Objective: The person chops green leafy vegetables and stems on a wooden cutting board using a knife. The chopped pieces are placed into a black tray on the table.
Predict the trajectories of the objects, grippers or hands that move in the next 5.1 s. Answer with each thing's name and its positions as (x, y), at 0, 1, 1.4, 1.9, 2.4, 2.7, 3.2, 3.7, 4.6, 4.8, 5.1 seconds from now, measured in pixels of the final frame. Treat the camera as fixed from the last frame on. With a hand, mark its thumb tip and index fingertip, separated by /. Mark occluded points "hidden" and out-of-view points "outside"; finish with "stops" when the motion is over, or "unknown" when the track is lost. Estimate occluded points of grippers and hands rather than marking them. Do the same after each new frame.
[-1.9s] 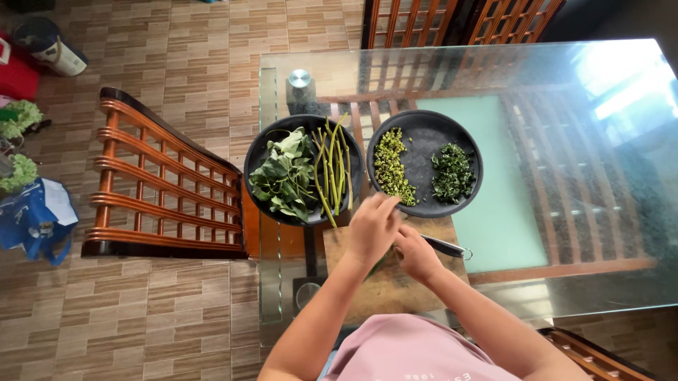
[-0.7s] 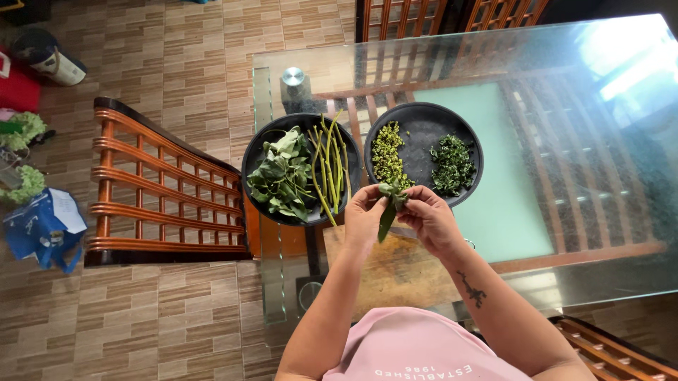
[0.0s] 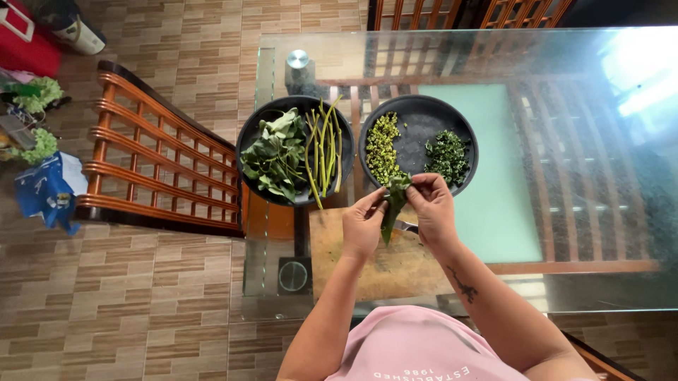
bunch of green leaves: (394, 201) (385, 229) (373, 234) (380, 236) (379, 235) (377, 232) (377, 233) (382, 235) (372, 228) (370, 226) (374, 232)
black-handled kitchen knife: (411, 229) (411, 229) (411, 229) (422, 235) (413, 248) (401, 240) (405, 240) (446, 255) (380, 207) stops
left hand: (386, 203)/(385, 188) (376, 223)/(374, 215) (371, 236)/(364, 231) (374, 232)/(372, 229) (373, 232)/(370, 232) (373, 234)/(369, 233) (372, 233)/(369, 234) (374, 233)/(374, 230) (369, 234)/(367, 232) (369, 236)/(367, 234) (368, 235)/(367, 225)
right hand: (410, 187)/(415, 180) (390, 222)/(386, 203) (382, 230)/(377, 216) (428, 240)/(422, 221) (412, 259)/(405, 238) (409, 261)/(390, 234) (419, 267)/(395, 242) (448, 271)/(440, 252) (376, 230)/(380, 217) stops

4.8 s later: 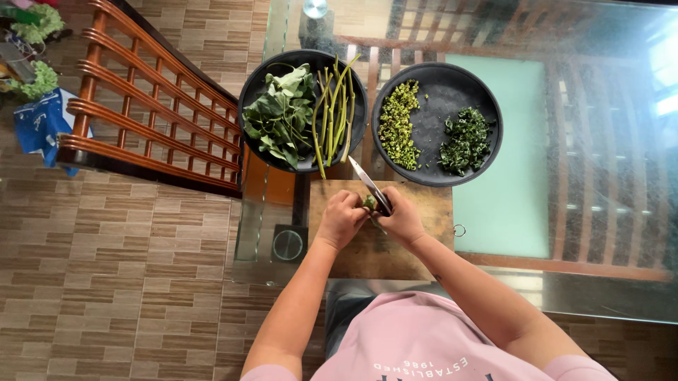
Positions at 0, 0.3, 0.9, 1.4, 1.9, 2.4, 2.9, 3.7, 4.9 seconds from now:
black-handled kitchen knife: (374, 189) (378, 189) (385, 194) (384, 191) (381, 192) (378, 185) (383, 186) (387, 192) (400, 219)
left hand: (367, 216)/(365, 214) (366, 216)/(367, 205) (370, 214)/(371, 210) (372, 220)/(375, 210) (373, 221)/(376, 209) (375, 215)/(376, 213) (373, 213)/(379, 208) (373, 213)/(378, 203) (379, 207)/(376, 205)
right hand: (375, 213)/(381, 200) (376, 215)/(383, 203) (383, 224)/(392, 209) (398, 215)/(394, 199) (384, 217)/(389, 204) (384, 211)/(388, 197) (389, 210)/(392, 198) (384, 214)/(388, 206) (409, 247)/(388, 214)

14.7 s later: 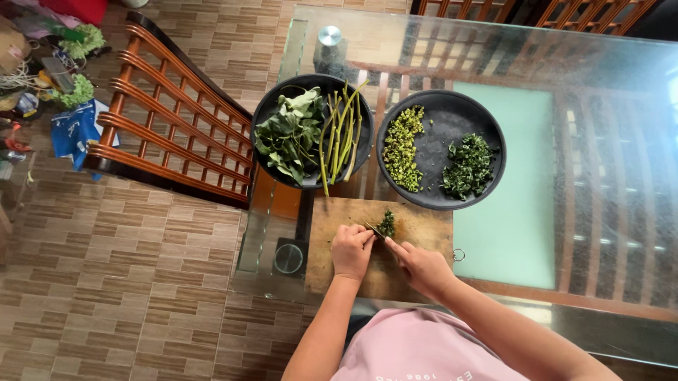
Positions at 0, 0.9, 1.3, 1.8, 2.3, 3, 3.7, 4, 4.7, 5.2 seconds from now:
black-handled kitchen knife: (388, 240) (388, 238) (388, 234) (384, 240) (375, 234) (379, 244) (378, 235) (381, 239) (374, 239) (370, 236)
left hand: (373, 238)/(372, 234) (373, 230)/(371, 225) (371, 231)/(372, 226) (371, 224)/(371, 218) (369, 225)/(373, 218) (368, 224)/(372, 220) (367, 226)/(369, 223) (368, 225)/(369, 222) (363, 225)/(366, 221) (360, 227)/(365, 221)
right hand: (404, 265)/(386, 239) (399, 264)/(387, 236) (397, 259)/(385, 231) (383, 262)/(385, 232) (367, 261)/(378, 234) (370, 269)/(380, 243) (376, 261)/(378, 233) (380, 264)/(379, 235) (368, 262)/(374, 236) (363, 260)/(371, 233)

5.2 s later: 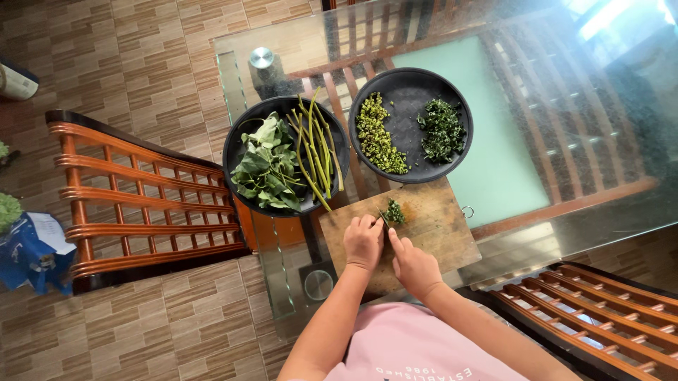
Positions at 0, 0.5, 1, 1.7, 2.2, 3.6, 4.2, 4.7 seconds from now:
right hand: (395, 258)/(392, 229) (405, 259)/(398, 233) (407, 255)/(394, 229) (409, 253)/(393, 228) (412, 255)/(397, 228) (401, 256)/(396, 228) (400, 255)/(394, 229) (408, 256)/(392, 232)

